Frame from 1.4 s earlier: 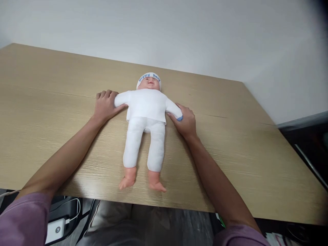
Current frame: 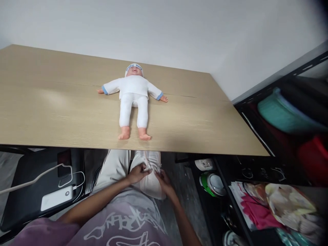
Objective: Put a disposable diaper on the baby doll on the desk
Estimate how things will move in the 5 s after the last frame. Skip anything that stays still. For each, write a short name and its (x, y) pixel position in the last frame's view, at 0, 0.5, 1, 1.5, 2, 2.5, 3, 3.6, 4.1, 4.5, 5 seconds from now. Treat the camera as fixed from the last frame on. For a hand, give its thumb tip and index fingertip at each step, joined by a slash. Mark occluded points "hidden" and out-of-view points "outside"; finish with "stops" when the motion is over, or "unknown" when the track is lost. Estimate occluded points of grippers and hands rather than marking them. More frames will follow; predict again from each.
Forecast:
baby doll in white outfit: (134, 92) (134, 92) (134, 92) (134, 92) (134, 92) (134, 92) (135, 93) (137, 88) (136, 83) (136, 87) (133, 92)
white disposable diaper: (149, 174) (151, 194) (134, 172) (134, 175) (129, 160) (132, 158) (133, 156) (134, 148) (133, 114) (131, 116) (131, 116)
left hand: (154, 172)/(146, 171) (146, 220)/(140, 193) (135, 178)/(125, 166) (136, 182)/(124, 169) (114, 145)/(114, 142) (134, 135)/(144, 126) (143, 128)/(147, 127) (143, 90)/(151, 79) (136, 78)/(145, 64) (139, 96)/(145, 84) (122, 112)/(128, 107)
right hand: (157, 170)/(158, 170) (154, 207)/(155, 184) (140, 170)/(145, 164) (123, 158)/(128, 140) (122, 156)/(126, 138) (124, 155)/(126, 139) (125, 153)/(126, 137) (126, 129)/(126, 117) (123, 99)/(123, 94) (137, 104)/(141, 97) unknown

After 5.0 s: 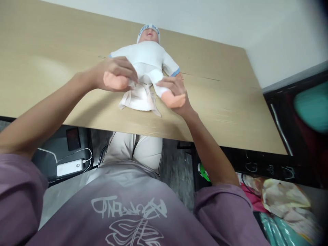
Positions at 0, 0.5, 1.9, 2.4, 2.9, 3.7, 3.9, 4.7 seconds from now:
white disposable diaper: (139, 97) (139, 97) (145, 71) (146, 74) (143, 76) (143, 75) (144, 71) (141, 74)
left hand: (133, 91)/(139, 86) (117, 102)/(129, 100) (139, 49)/(135, 56) (153, 41)/(149, 41) (159, 72)/(160, 62) (159, 73)/(161, 57) (143, 54)/(147, 48) (123, 66)/(121, 62)

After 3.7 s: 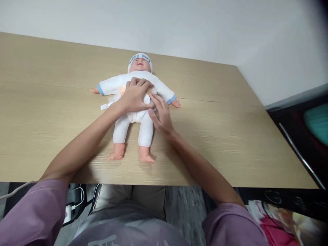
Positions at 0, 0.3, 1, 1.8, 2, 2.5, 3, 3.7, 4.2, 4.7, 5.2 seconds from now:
left hand: (155, 106)/(155, 89) (134, 91)/(139, 83) (114, 98)/(112, 94) (121, 88)/(111, 97) (130, 82)/(128, 93) (128, 89)/(121, 94) (122, 96)/(121, 100) (135, 120)/(125, 122) (132, 120)/(128, 120) (132, 120)/(121, 111) (133, 120)/(123, 114)
right hand: (150, 109)/(148, 95) (152, 109)/(146, 95) (127, 91)/(126, 86) (122, 99)/(124, 81) (125, 93)/(125, 80) (132, 89)/(129, 80) (142, 107)/(136, 103) (138, 122)/(139, 123) (137, 125)/(138, 121) (142, 119)/(150, 117) (142, 118)/(147, 121)

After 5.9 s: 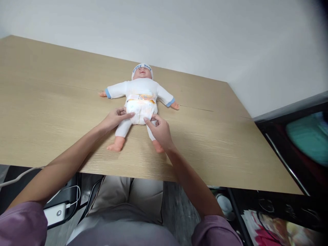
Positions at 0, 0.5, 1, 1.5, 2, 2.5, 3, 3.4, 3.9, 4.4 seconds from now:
baby doll in white outfit: (141, 96) (141, 96) (141, 96) (141, 96) (141, 96) (164, 228) (127, 233) outside outside outside
white disposable diaper: (140, 110) (141, 110) (140, 109) (142, 108) (142, 108) outside (141, 240) outside outside outside
left hand: (136, 113)/(134, 114) (138, 115)/(137, 116) (136, 112)/(136, 113) (127, 111)/(128, 109) (127, 93)/(121, 86) (117, 232)/(119, 205) outside/(90, 244) outside/(132, 232) outside/(139, 242) outside/(157, 238)
right hand: (145, 116)/(148, 123) (145, 118)/(148, 122) (145, 118)/(148, 120) (158, 122)/(163, 117) (158, 96)/(160, 94) (181, 180)/(171, 171) (138, 195)/(133, 188) (148, 218)/(144, 218) (148, 197)/(144, 193) (168, 241)/outside

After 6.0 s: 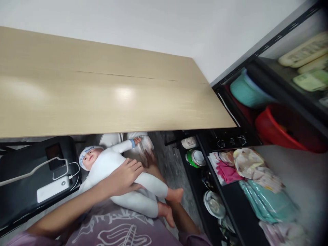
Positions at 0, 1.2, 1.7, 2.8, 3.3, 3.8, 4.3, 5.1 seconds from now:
baby doll in white outfit: (119, 178) (122, 176) (120, 178) (119, 177) (120, 175) (120, 175) (120, 177) (113, 187)
white disposable diaper: (142, 147) (143, 152) (141, 148) hidden hidden (142, 153) (143, 155) (144, 156)
left hand: (144, 187)/(141, 177) (145, 187)/(144, 176) (145, 190)/(144, 177) (144, 190)/(141, 177) (145, 188)/(143, 175) (144, 188)/(143, 174) (147, 192)/(147, 177) (85, 202)/(82, 184)
right hand: (142, 161)/(145, 150) (154, 137)/(155, 135) (131, 146)/(130, 144) unknown

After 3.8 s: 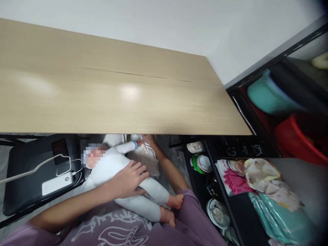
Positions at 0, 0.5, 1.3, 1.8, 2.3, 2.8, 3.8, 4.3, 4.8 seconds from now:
baby doll in white outfit: (122, 178) (122, 181) (114, 191) (129, 138) (126, 109) (125, 81) (124, 65) stops
left hand: (146, 193)/(146, 178) (149, 198)/(149, 182) (86, 201)/(84, 182) (97, 128)/(94, 118) (103, 100)/(94, 95) (105, 75)/(96, 71) (103, 71)/(88, 58) (135, 167)/(135, 162) (151, 152)/(142, 153)
right hand: (136, 132)/(138, 128) (141, 149)/(138, 139) (123, 158)/(119, 150) (155, 121)/(156, 115) (151, 105)/(154, 96) (146, 80)/(149, 74) (148, 79)/(156, 71) (156, 153)/(154, 150) (153, 151)/(151, 152)

